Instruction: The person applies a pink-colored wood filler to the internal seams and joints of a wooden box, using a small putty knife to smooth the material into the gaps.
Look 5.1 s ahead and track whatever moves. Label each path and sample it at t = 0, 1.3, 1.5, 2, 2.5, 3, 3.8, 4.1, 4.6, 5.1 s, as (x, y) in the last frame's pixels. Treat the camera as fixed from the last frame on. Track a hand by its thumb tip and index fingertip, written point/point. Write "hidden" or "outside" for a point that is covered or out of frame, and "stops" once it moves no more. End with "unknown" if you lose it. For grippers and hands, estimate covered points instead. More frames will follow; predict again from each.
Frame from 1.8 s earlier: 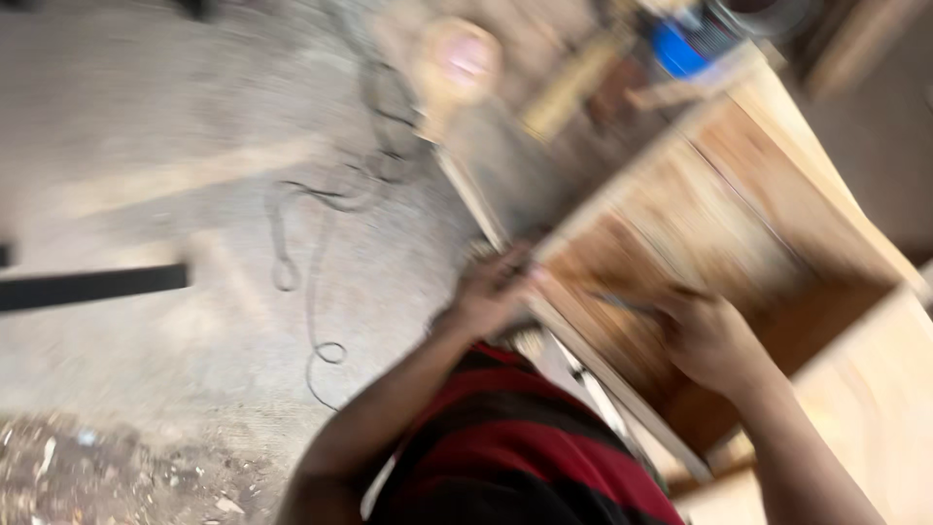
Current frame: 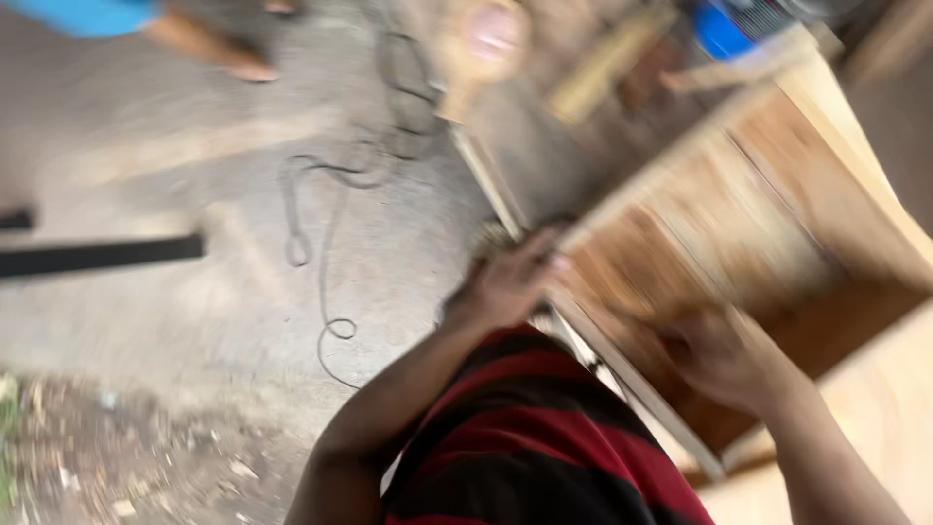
wooden drawer box: (746, 262) (716, 215) (715, 218) (717, 212) (716, 217) (720, 217) (716, 207) (716, 207) (711, 213) (714, 220)
small putty knife: (650, 327) (562, 262) (587, 269) (576, 248) (609, 270) (546, 229) (567, 228) (599, 276) (589, 282) (595, 287)
left hand: (556, 268)/(570, 240) (519, 225)/(531, 187) (521, 227)/(531, 189) (514, 226)/(524, 188) (511, 231)/(518, 190) (509, 234)/(518, 191) (508, 227)/(513, 184) (510, 223)/(520, 184) (518, 222)/(526, 182) (519, 223)/(526, 183)
right hand: (664, 347)/(639, 323) (592, 281)/(571, 256) (615, 292)/(593, 273) (598, 267)/(576, 248) (643, 294)/(627, 285) (595, 230)/(552, 222) (641, 230)/(570, 239) (652, 288)/(609, 275) (625, 301)/(605, 280) (627, 324)/(606, 302)

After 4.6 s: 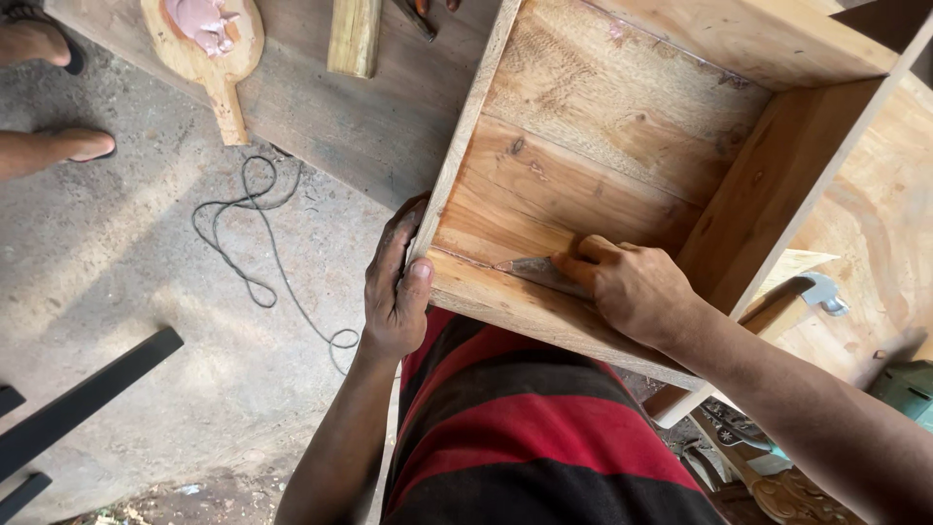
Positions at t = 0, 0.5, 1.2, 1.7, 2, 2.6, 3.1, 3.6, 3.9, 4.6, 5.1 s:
wooden drawer box: (649, 168) (654, 175) (650, 163) (655, 160) (649, 160) (662, 166) (662, 169) (628, 125) stops
small putty knife: (542, 267) (550, 272) (543, 263) (507, 268) (525, 267) (500, 230) (523, 228) (546, 120) (227, 70) (236, 54) (159, 59)
round wooden paddle with pink filler: (206, 38) (206, 38) (206, 38) (206, 38) (206, 38) (206, 38) (206, 38) (206, 38) (216, 45) (229, 34) (238, 41)
left hand: (422, 261)/(421, 207) (423, 261)/(422, 207) (418, 265)/(420, 213) (418, 267)/(420, 210) (422, 266)/(424, 212) (422, 266)/(419, 218) (424, 265)/(424, 216) (266, 177)/(240, 145) (233, 117)/(203, 111) (217, 105)/(214, 113) (212, 105)/(212, 110)
right hand: (583, 280)/(560, 258) (590, 306)/(565, 284) (583, 293)/(548, 268) (556, 286)/(525, 260) (554, 298)/(525, 258) (559, 234)/(487, 228) (599, 222)/(535, 236) (590, 126)/(559, 128) (282, 78)/(238, 60) (269, 83)/(239, 66) (202, 88)/(167, 63)

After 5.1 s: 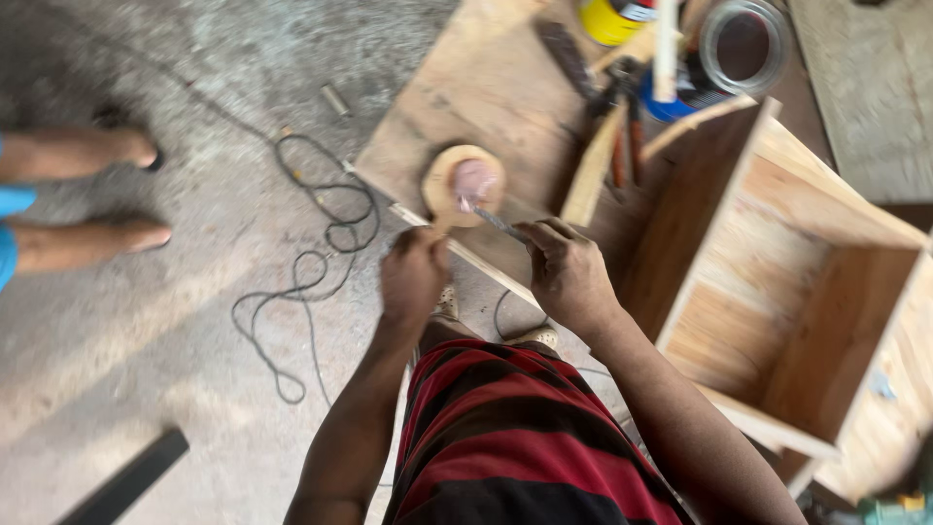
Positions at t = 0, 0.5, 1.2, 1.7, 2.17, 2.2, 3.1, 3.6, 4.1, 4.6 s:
wooden drawer box: (773, 292) (773, 292) (902, 374) outside outside outside outside outside outside outside
small putty knife: (501, 225) (878, 388) (799, 435) (808, 401) (767, 374) (764, 373) (767, 390) (773, 401) (794, 398) (764, 387)
round wooden paddle with pink filler: (462, 190) (431, 152) stops
left hand: (441, 238)/(433, 240) (642, 332)/(615, 260) (889, 367)/outside outside outside outside outside outside outside outside
right hand: (533, 248)/(511, 229) (874, 421)/(883, 414) (813, 459)/(805, 452) (814, 421)/(821, 403) (765, 394)/(777, 377) (763, 394)/(773, 377) (765, 416)/(774, 393) (771, 421)/(787, 392) (789, 413)/(805, 382) (760, 412)/(774, 385)

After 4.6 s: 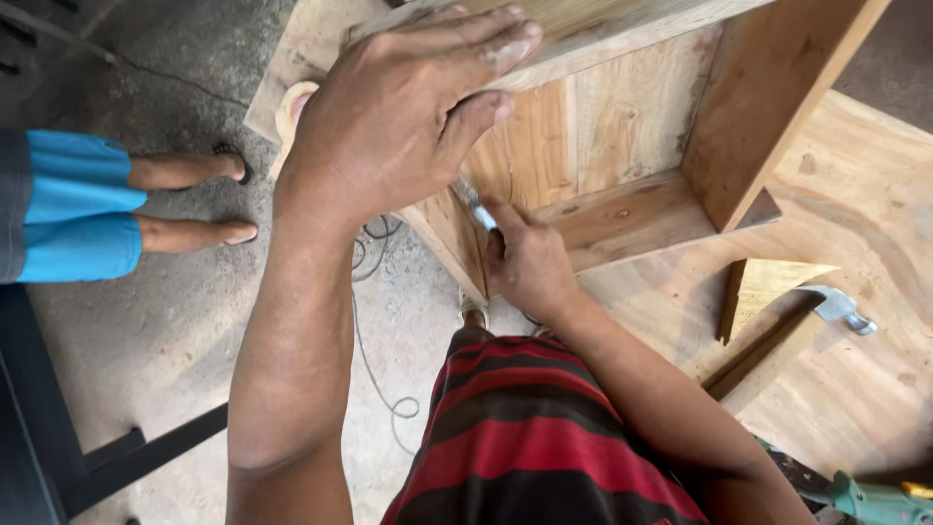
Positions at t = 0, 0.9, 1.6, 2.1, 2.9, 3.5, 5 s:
wooden drawer box: (612, 124) (658, 129) (627, 123) (608, 121) (590, 109) (590, 105) (586, 119)
left hand: (511, 101)/(535, 34) (517, 94)/(534, 24) (514, 106)/(514, 21) (501, 109)/(500, 24) (484, 94)/(481, 16) (488, 88)/(485, 7) (473, 57)/(434, 50)
right hand: (500, 246)/(487, 204) (520, 253)/(512, 205) (507, 252)/(498, 207) (491, 245)/(480, 193) (524, 162)/(477, 129) (519, 145)/(484, 119) (552, 235)/(524, 206)

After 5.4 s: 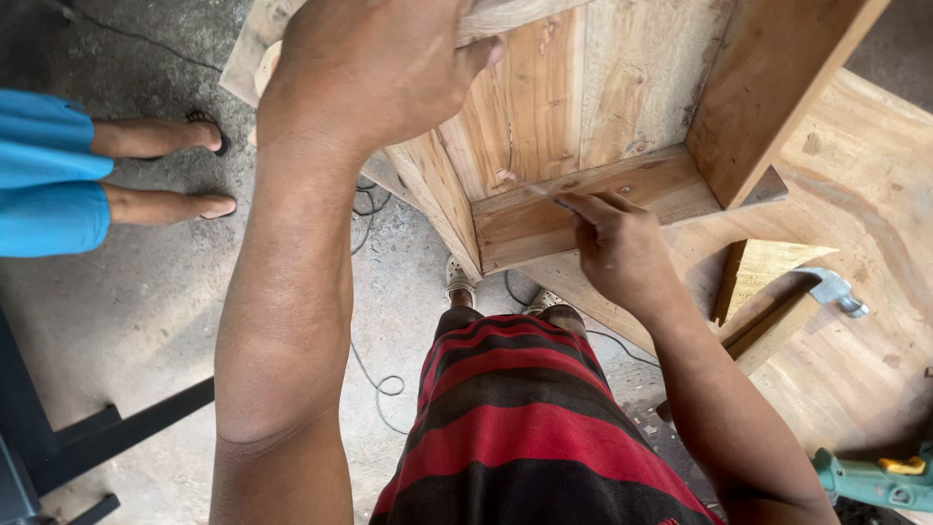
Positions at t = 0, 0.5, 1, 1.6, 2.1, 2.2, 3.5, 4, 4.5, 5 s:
wooden drawer box: (598, 95) (594, 102) (598, 94) (569, 109) (563, 128) (553, 128) (571, 159) (599, 145) (586, 137) (583, 143)
small putty knife: (550, 197) (575, 202) (589, 216) (612, 251) (631, 292) (619, 307) (626, 237) (524, 145) (531, 115) (527, 135)
left hand: (494, 53)/(459, 5) (449, 56)/(516, 4) (440, 16)/outside outside outside outside (497, 293)/(523, 264) (512, 284)/(509, 272) (510, 283)/(505, 264) (509, 280)/(501, 266)
right hand: (580, 220)/(562, 195) (610, 227)/(594, 202) (622, 237)/(616, 220) (636, 275)/(633, 259) (645, 317)/(643, 316) (626, 325)/(626, 324) (639, 270)/(641, 260) (565, 143)/(548, 139) (578, 100)/(550, 111) (567, 119)/(554, 132)

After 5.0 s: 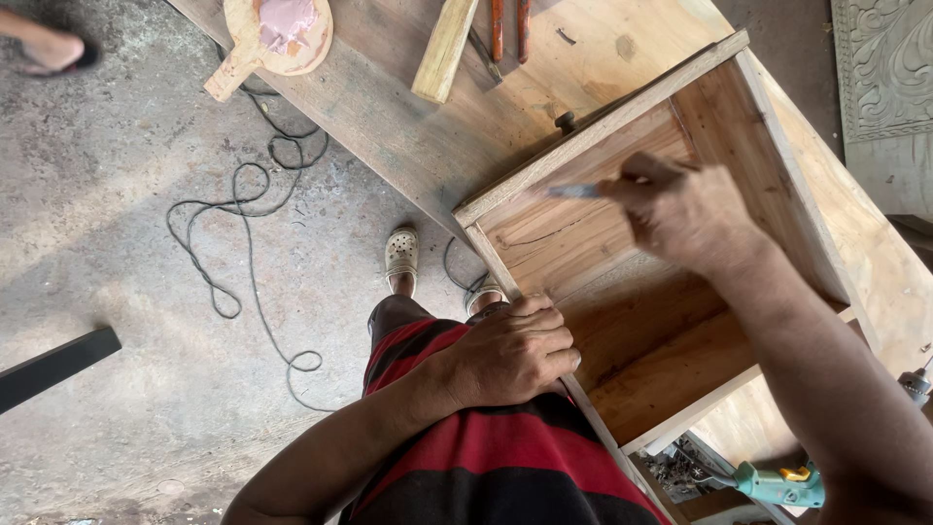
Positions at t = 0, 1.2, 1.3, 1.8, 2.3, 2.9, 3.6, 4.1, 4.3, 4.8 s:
small putty knife: (574, 191) (603, 177) (582, 175) (571, 186) (548, 187) (545, 188) (509, 215) (505, 216) (520, 210) (535, 211)
right hand: (629, 194)/(605, 196) (653, 172)/(616, 151) (667, 188)/(629, 180) (630, 190)/(616, 177) (600, 186)/(609, 181) (591, 208)/(583, 201) (573, 234)/(526, 210) (572, 246)/(527, 215) (562, 237)/(529, 215) (587, 233)/(548, 213)

